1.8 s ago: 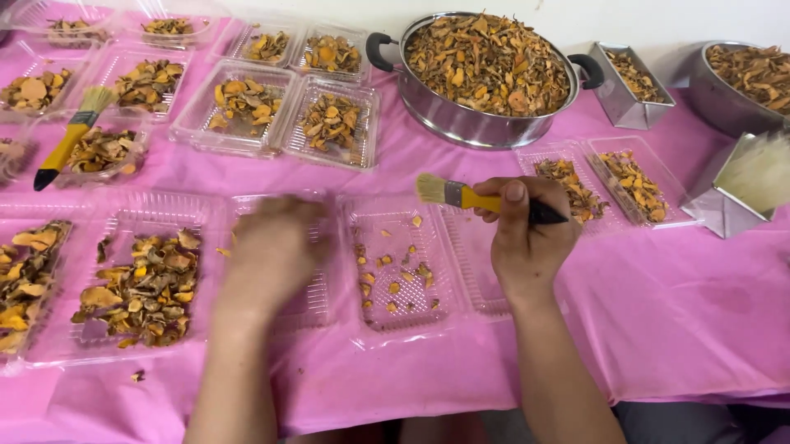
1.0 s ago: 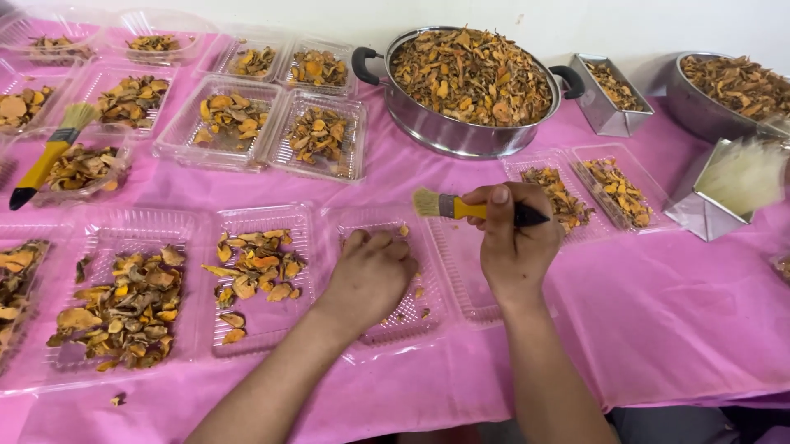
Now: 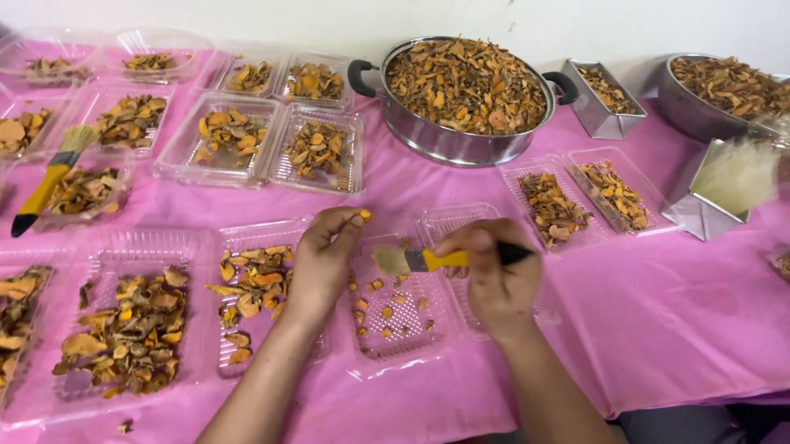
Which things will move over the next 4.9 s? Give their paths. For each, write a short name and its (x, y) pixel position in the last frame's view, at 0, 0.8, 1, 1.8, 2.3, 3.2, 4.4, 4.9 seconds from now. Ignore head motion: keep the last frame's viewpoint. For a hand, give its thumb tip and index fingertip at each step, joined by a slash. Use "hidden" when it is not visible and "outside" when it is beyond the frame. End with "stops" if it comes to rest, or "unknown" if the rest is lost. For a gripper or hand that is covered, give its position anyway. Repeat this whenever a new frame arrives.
yellow and black paintbrush: (452, 258) (432, 255) (461, 245) (493, 229) (464, 254) (468, 257) (476, 247) (464, 258)
small dried turmeric slice: (364, 215) (338, 211) (331, 210) hidden hidden hidden hidden hidden
left hand: (357, 223)/(368, 214) (357, 224)/(372, 214) (318, 220)/(324, 213) (367, 276)/(364, 279) (373, 252)/(371, 251) (316, 290)/(312, 258) (373, 256)/(380, 233) (361, 232)/(350, 199)
right hand: (479, 230)/(451, 245) (473, 240)/(456, 247) (481, 221)/(456, 234) (529, 207)/(506, 222) (484, 231)/(464, 248) (484, 224)/(466, 242) (501, 235)/(486, 247) (488, 249)/(465, 254)

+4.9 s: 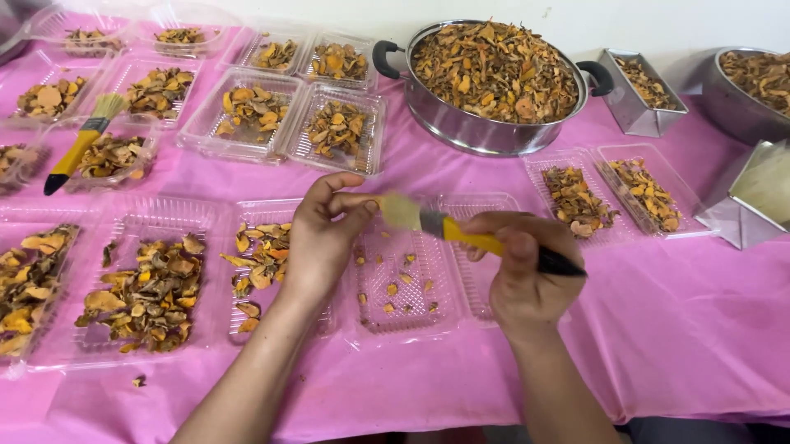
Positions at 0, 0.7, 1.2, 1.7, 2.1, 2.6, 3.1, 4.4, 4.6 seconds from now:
yellow and black paintbrush: (479, 239) (483, 231) (486, 231) (487, 232) (486, 242) (464, 260) (447, 253) (516, 215) (518, 214)
small dried turmeric slice: hidden hidden hidden hidden (389, 222) (374, 201) (373, 202) hidden hidden
left hand: (376, 210)/(367, 176) (279, 255)/(280, 253) (385, 303)/(386, 300) (381, 283)/(387, 281) (380, 227)/(385, 182) (369, 206)/(381, 190) (370, 205)/(379, 187) (409, 248)/(406, 248) (419, 265)/(413, 253)
right hand: (505, 231)/(481, 236) (513, 212)/(479, 222) (518, 212)/(497, 223) (516, 211)/(493, 223) (507, 226)/(478, 233) (480, 244)/(470, 253) (480, 243)/(466, 248) (550, 186)/(521, 205) (555, 186)/(529, 206)

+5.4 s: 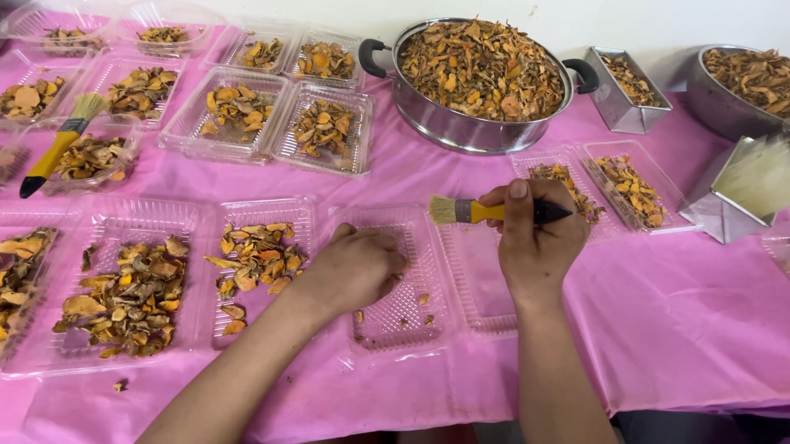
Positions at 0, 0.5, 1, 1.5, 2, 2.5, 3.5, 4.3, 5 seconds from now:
yellow and black paintbrush: (497, 212) (497, 213) (497, 214) (494, 216) (491, 216) (495, 217) (484, 222) (487, 239) (499, 247)
left hand: (393, 280)/(390, 277) (384, 252)/(376, 253) (394, 276)/(399, 274) (392, 272)/(386, 275) (395, 257)/(391, 258) (399, 270)/(389, 267) (396, 278)/(398, 284) (377, 223)/(386, 211) (376, 223)/(384, 207)
right hand: (525, 179)/(503, 201) (524, 180)/(502, 203) (522, 180)/(503, 201) (519, 180)/(501, 203) (511, 180)/(492, 205) (517, 178)/(499, 202) (500, 182)/(485, 204) (521, 220)/(511, 224) (537, 267)/(512, 250)

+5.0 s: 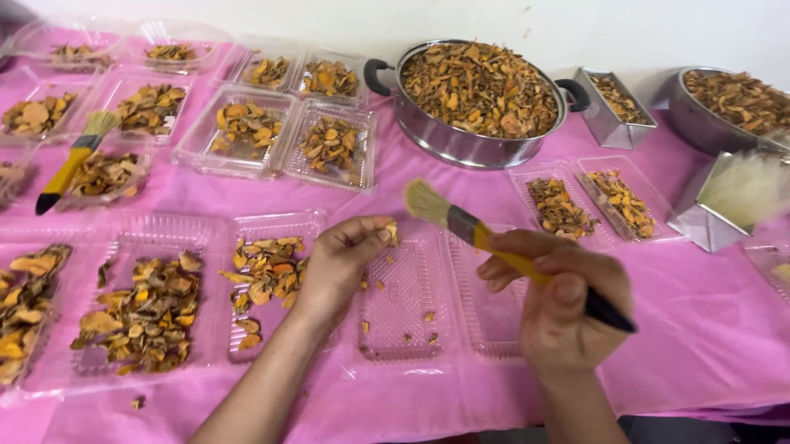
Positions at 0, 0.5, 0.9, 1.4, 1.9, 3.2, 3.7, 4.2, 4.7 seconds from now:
yellow and black paintbrush: (516, 259) (468, 280) (470, 288) (510, 282) (474, 274) (508, 204) (515, 211) stops
left hand: (387, 235)/(395, 219) (389, 236)/(398, 220) (393, 241)/(404, 227) (389, 236)/(394, 220) (395, 235)/(398, 216) (371, 250)/(372, 253) (381, 268)/(373, 275) (392, 288)/(381, 293) (385, 267)/(377, 265)
right hand: (554, 277)/(527, 262) (487, 270)/(462, 271) (499, 281)/(480, 278) (549, 287)/(529, 281) (520, 285)/(501, 282) (545, 170)/(531, 184) (550, 176)/(534, 191) (536, 180)/(524, 197) (535, 181)/(519, 200)

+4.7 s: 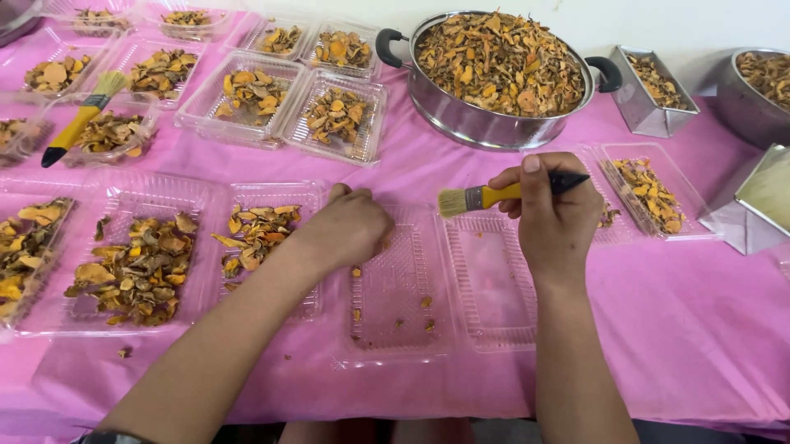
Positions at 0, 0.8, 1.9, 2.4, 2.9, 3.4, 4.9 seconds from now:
yellow and black paintbrush: (511, 192) (506, 196) (499, 202) (496, 214) (500, 208) (508, 208) (510, 209)
small dried turmeric slice: hidden hidden (393, 170) (322, 177) hidden hidden hidden
left hand: (380, 246)/(373, 244) (382, 237)/(378, 244) (393, 176)/(392, 171) (321, 191)/(319, 183) (350, 255)/(347, 255) (346, 262)/(345, 259) (406, 296)/(393, 291)
right hand: (534, 157)/(516, 178) (522, 160)/(509, 179) (553, 197)/(517, 201) (530, 181)/(510, 199) (535, 175)/(517, 197) (533, 175)/(518, 186) (531, 170)/(517, 194)

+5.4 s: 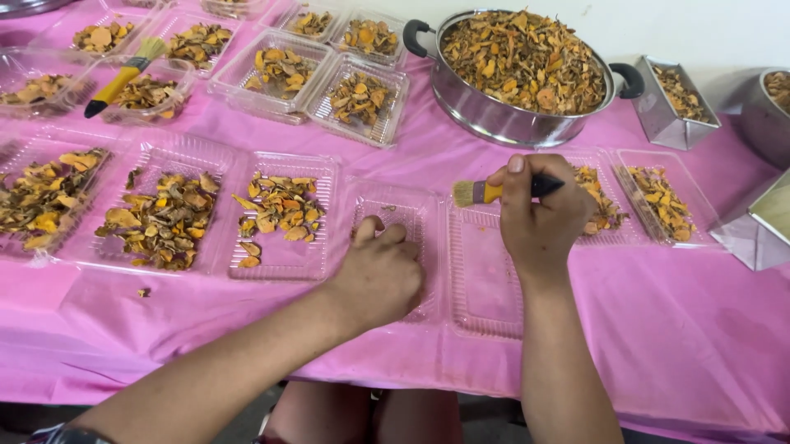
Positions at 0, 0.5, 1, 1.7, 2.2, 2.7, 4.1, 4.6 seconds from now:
yellow and black paintbrush: (505, 190) (501, 189) (503, 188) (501, 224) (483, 227) (446, 226) (534, 197) (480, 224)
small dried turmeric slice: hidden hidden (421, 228) (403, 183) (396, 184) (379, 154) hidden hidden
left hand: (417, 281)/(405, 278) (421, 277)/(417, 276) (418, 237)/(416, 237) (401, 193)/(406, 184) (395, 192)/(401, 181) (379, 167)/(383, 157) (387, 271)/(400, 272) (341, 394)/(311, 418)
right hand: (521, 152)/(507, 178) (516, 152)/(506, 179) (530, 156)/(510, 179) (520, 221)/(501, 223) (499, 221)/(478, 222) (464, 207)/(449, 218) (566, 198)/(556, 202) (483, 238)/(476, 225)

